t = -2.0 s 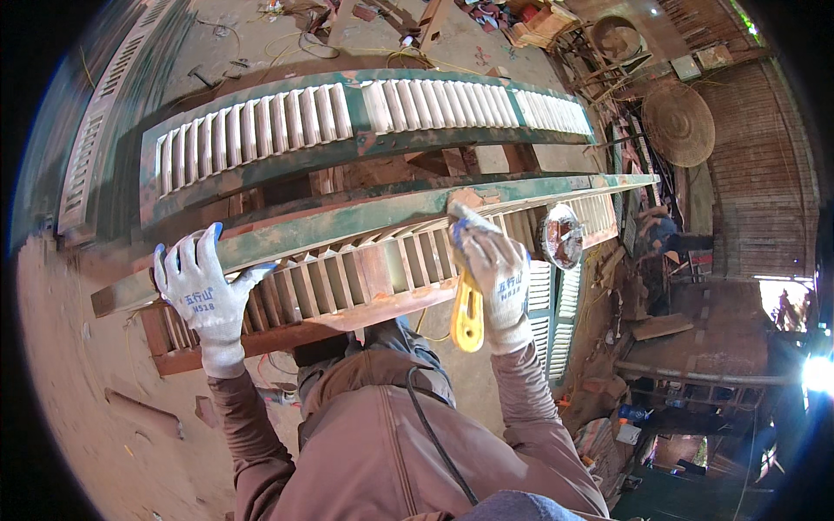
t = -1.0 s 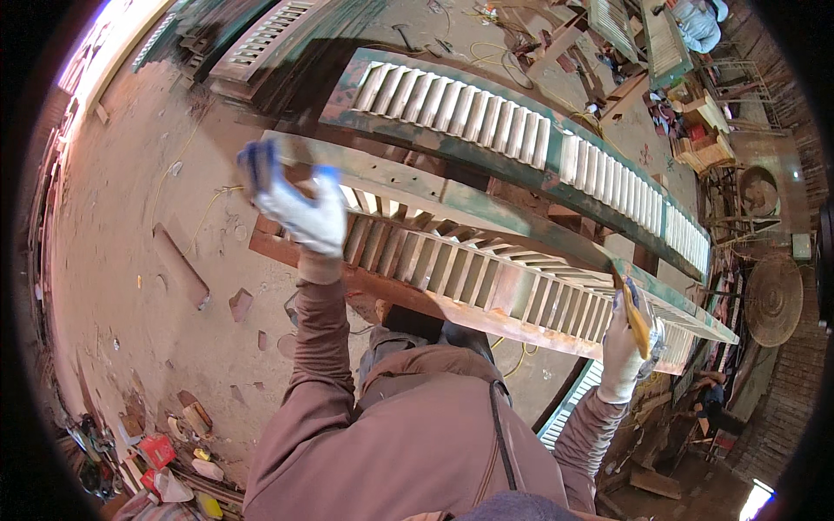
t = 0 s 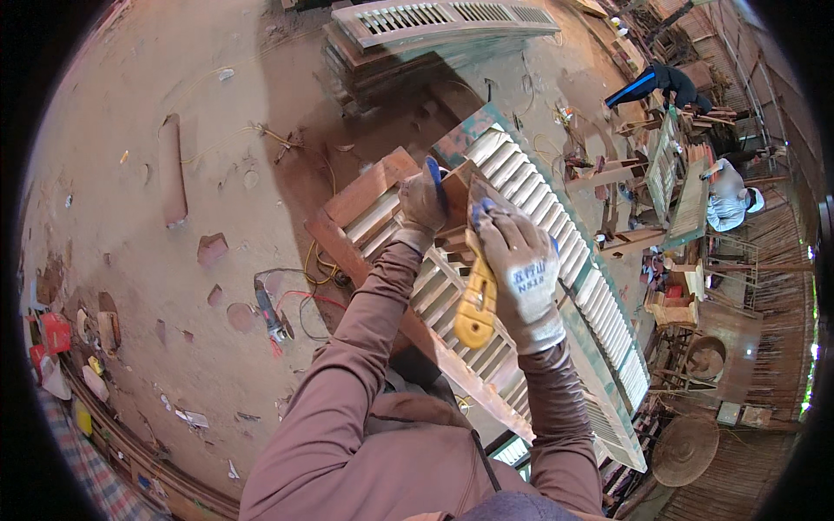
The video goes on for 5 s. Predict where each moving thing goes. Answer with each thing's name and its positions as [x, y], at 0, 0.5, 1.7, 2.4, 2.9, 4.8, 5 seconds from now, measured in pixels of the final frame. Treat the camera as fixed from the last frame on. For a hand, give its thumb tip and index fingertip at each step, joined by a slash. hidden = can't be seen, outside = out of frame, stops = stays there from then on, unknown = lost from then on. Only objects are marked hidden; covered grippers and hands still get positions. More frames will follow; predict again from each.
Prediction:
yellow-handled putty knife: [480, 270] [542, 237] [623, 303] [531, 484] [536, 458] outside outside
green louvered wooden shutter: [511, 297] [518, 271] [521, 318] [538, 336] [588, 400] [518, 409] [523, 413]
metal bowl of reddish-brown filler: [581, 450] [581, 450] [581, 450] [581, 450] [566, 441] [502, 518] [512, 511]
left hand: [443, 180]/[437, 155] [448, 172]/[446, 173] [417, 149]/[419, 137] [414, 149]/[397, 131] [615, 368]/[604, 356] [488, 403]/[470, 400] [484, 412]/[474, 418]
right hand: [486, 246]/[488, 220] [520, 234]/[517, 199] [599, 314]/[597, 295] [544, 479]/[533, 472] [548, 453]/[543, 450] outside outside

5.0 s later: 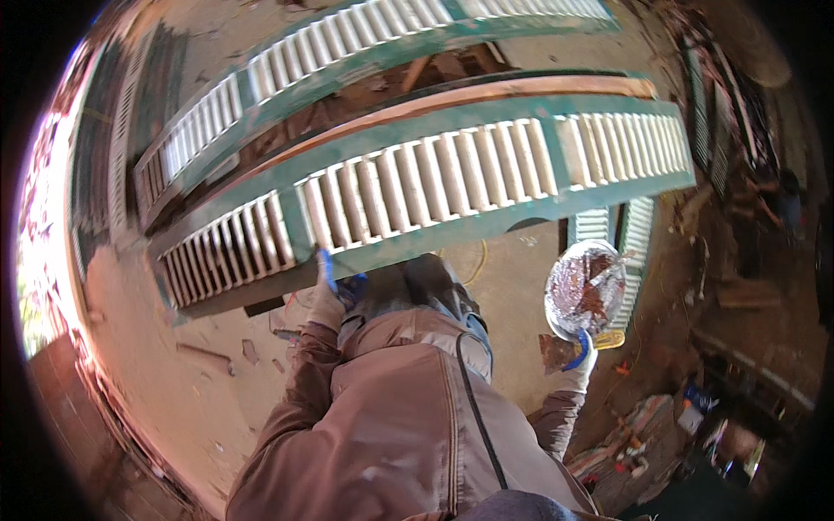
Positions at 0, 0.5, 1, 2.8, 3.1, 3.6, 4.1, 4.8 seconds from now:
yellow-handled putty knife: [580, 345] [570, 265] [608, 220] [585, 221] [569, 241] [570, 220] [591, 190] [591, 195]
green louvered wooden shutter: [424, 182] [387, 196] [387, 196] [443, 171] stops
metal bowl of reddish-brown filler: [585, 289] [497, 238] [419, 186] [417, 176] stops
left hand: [326, 253]/[352, 258] [462, 238]/[461, 215] [379, 195]/[399, 181] [390, 263]/[379, 247] [400, 234]/[406, 216] [402, 233]/[410, 216] [402, 233]/[405, 216] [404, 227]/[409, 208]
right hand: [582, 334]/[578, 329] [531, 248]/[523, 240] [613, 204]/[590, 191] [577, 207]/[574, 191] [564, 228]/[560, 215] [561, 209]/[555, 195] [576, 183]/[565, 174] [580, 195]/[569, 190]

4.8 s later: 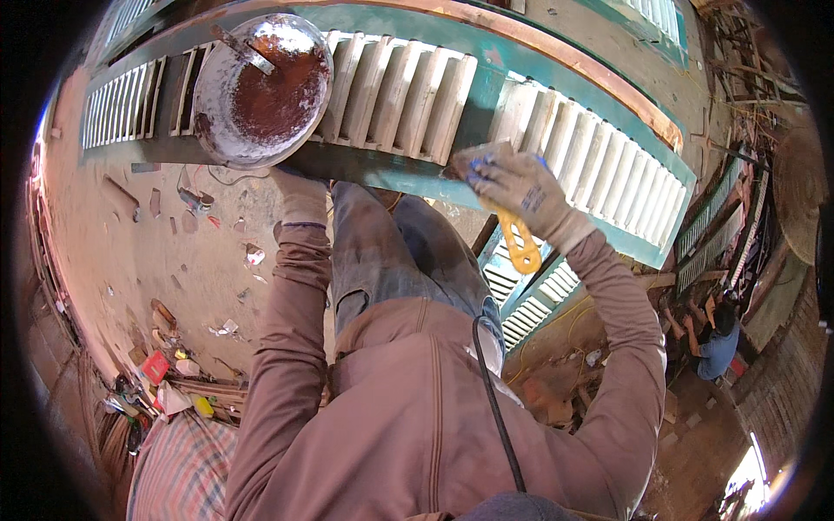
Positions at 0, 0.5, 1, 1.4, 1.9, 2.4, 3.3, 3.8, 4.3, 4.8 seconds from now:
yellow-handled putty knife: [503, 211] [501, 232] [520, 200] [531, 132] [556, 106] [537, 138] [538, 130] [542, 146] [544, 30] [523, 34]
left hand: [266, 147]/[288, 126] [272, 150]/[287, 132] [292, 154]/[312, 131] [291, 158]/[311, 132] [293, 155]/[312, 128] [295, 157]/[311, 132] [299, 162]/[310, 140] [297, 160]/[313, 133] [293, 166]/[306, 146] [294, 170]/[304, 153]
right hand: [488, 203]/[475, 188] [488, 219]/[472, 211] [504, 180]/[488, 160] [521, 115]/[500, 102] [535, 100]/[520, 87] [521, 120]/[506, 113] [519, 111]/[501, 99] [521, 126]/[505, 113] [530, 44]/[526, 32] [521, 59]/[508, 41]

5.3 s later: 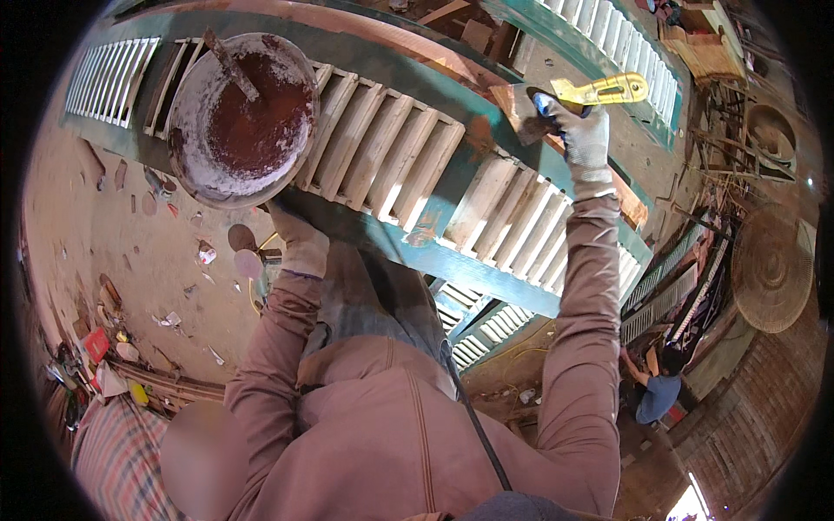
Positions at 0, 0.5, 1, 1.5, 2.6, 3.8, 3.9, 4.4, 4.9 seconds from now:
yellow-handled putty knife: [571, 98] [547, 125] [544, 195] [544, 191] [519, 109] [605, 364] [600, 383] [588, 334] [588, 346]
green louvered wooden shutter: [326, 126] [327, 127] [335, 131] [333, 139] [324, 128] [329, 113] [336, 118] [372, 145] [372, 145]
metal bowl of reddish-brown filler: [242, 121] [242, 121] [242, 121] [242, 121] [242, 121] [242, 121] [242, 121] [242, 121] [238, 104]
left hand: [266, 186]/[282, 165] [267, 189]/[280, 170] [270, 190]/[287, 169] [270, 206]/[288, 185] [259, 192]/[266, 175] [294, 185]/[317, 178] [305, 177]/[326, 175] [222, 115]/[226, 94] [234, 143]/[235, 127]
right hand: [543, 101]/[548, 100] [516, 118]/[529, 116] [530, 175]/[512, 156] [527, 174]/[507, 166] [509, 135]/[497, 119] [608, 347]/[611, 346] [605, 364]/[607, 365] [592, 324]/[605, 320] [591, 332]/[601, 326]

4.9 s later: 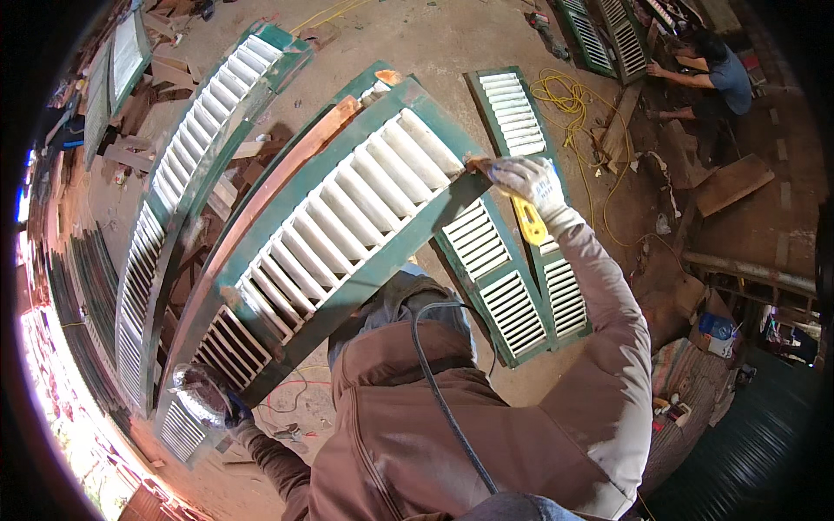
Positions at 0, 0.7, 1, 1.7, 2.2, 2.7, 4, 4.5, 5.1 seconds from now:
yellow-handled putty knife: [516, 199] [470, 245] [455, 246] [536, 165] [521, 209] [521, 193] [490, 131] [478, 123] [468, 111]
metal bowl of reddish-brown filler: [203, 395] [293, 220] [361, 195] [315, 201] [289, 213] stops
left hand: [234, 398]/[230, 391] [302, 298]/[299, 274] [350, 244]/[328, 207] [316, 270]/[310, 242] [281, 268]/[289, 257] [279, 264]/[285, 252] [292, 261]/[298, 248] [296, 263]/[302, 253] [292, 255]/[302, 247]
right hand: [498, 190]/[491, 174] [449, 222]/[431, 207] [439, 229]/[425, 218] [516, 164]/[510, 159] [506, 198]/[493, 189] [505, 182]/[491, 174] [474, 123]/[457, 111] [460, 121]/[443, 115] [461, 107]/[447, 101]

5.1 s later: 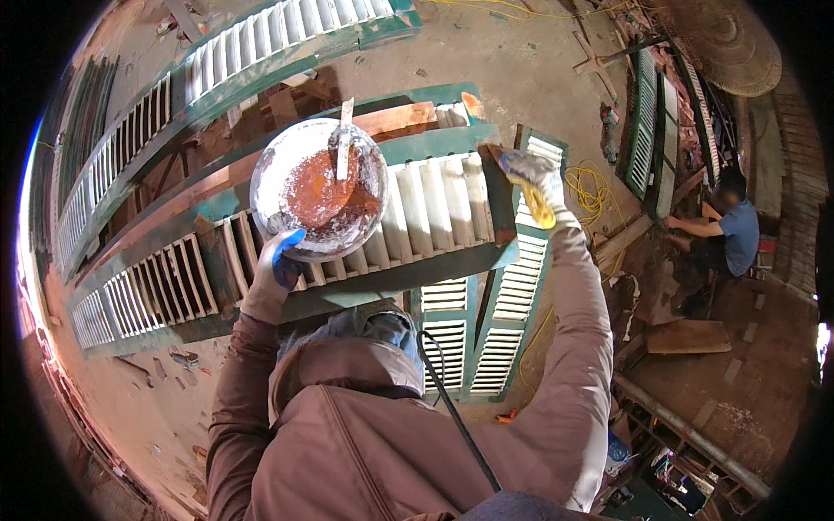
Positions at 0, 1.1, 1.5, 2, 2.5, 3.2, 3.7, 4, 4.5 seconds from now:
yellow-handled putty knife: [525, 186] [545, 170] [578, 216] [223, 389] [174, 411] [134, 326] [145, 358] [148, 361] [143, 356]
metal bowl of reddish-brown filler: [319, 189] [334, 183] [307, 221] [194, 341] [160, 397] [125, 387] [93, 359] [88, 348] [86, 345]
left hand: [294, 229]/[306, 225] [302, 227]/[321, 217] [294, 264]/[300, 247] [203, 373]/[193, 348] [180, 422]/[174, 410] [136, 414]/[135, 407] [97, 386]/[97, 379] [89, 373]/[91, 363] [87, 369]/[90, 361]
right hand: [521, 179]/[514, 165] [532, 159]/[521, 149] [544, 195]/[547, 181] [210, 377]/[202, 369] [175, 413]/[170, 408] [135, 336]/[135, 325] [143, 346]/[137, 338] [145, 349]/[139, 341] [139, 344]/[134, 334]

